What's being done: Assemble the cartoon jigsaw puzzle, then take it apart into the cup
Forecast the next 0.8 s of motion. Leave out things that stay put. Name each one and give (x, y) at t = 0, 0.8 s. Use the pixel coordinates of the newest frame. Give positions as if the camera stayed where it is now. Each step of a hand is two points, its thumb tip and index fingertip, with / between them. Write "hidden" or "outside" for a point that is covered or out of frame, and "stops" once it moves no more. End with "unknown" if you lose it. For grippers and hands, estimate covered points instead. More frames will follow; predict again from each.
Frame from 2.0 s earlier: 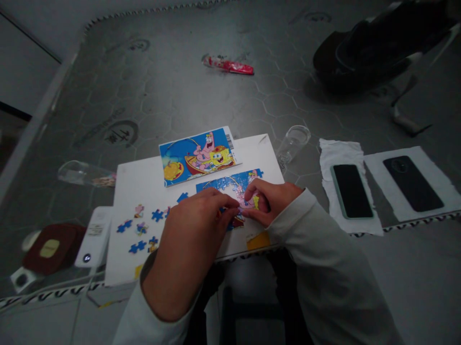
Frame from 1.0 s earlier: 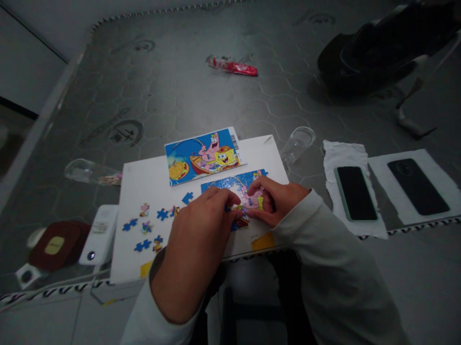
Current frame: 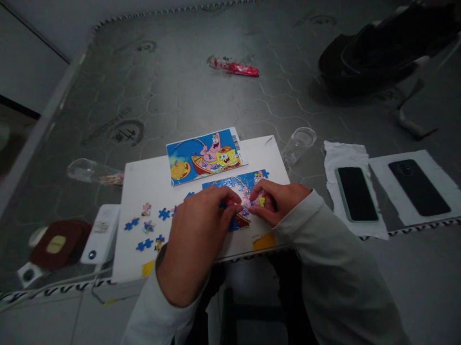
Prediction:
left hand: (235, 205)/(237, 204) (172, 200)/(170, 198)
right hand: (251, 207)/(252, 199) (260, 195)/(265, 193)

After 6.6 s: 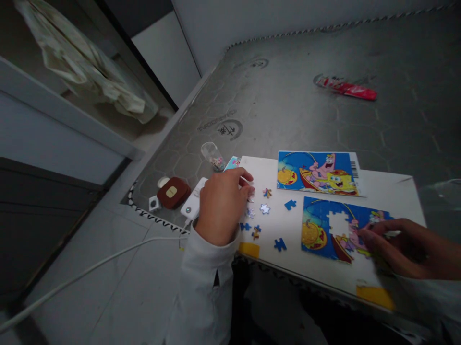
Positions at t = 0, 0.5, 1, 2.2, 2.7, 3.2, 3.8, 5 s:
multicolored jigsaw piece: hidden hidden hidden hidden hidden (254, 214) (307, 223) (362, 249)
left hand: (252, 188)/(253, 183) (246, 215)/(251, 207) (249, 216)/(251, 212) (253, 213)/(254, 212) (250, 211)/(254, 207) (250, 215)/(251, 214) (304, 222)/(305, 223) (358, 255)/(348, 237)

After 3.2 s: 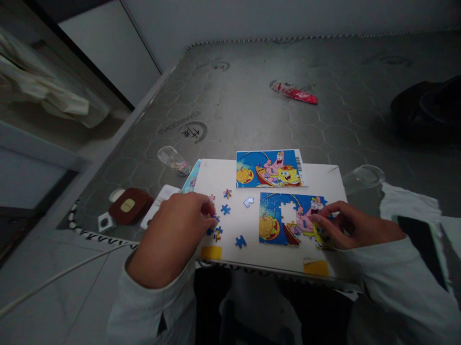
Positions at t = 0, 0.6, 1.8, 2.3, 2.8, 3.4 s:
multicolored jigsaw piece: (215, 218) (259, 218) (307, 233) (307, 233) (308, 237) hidden
left hand: (211, 219)/(212, 217) (256, 218)/(258, 218) (304, 239)/(297, 224) (309, 233)/(298, 227) (306, 241)/(298, 237) (290, 228)/(282, 228)

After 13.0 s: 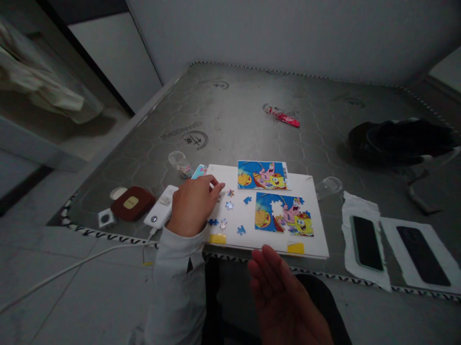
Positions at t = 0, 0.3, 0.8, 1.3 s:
left hand: (222, 185)/(218, 189) (222, 184)/(218, 189) (215, 184)/(209, 189) (227, 194)/(221, 198)
right hand: (289, 263)/(274, 253) (281, 261)/(270, 244) (342, 205)/(332, 199) (324, 204)/(324, 211)

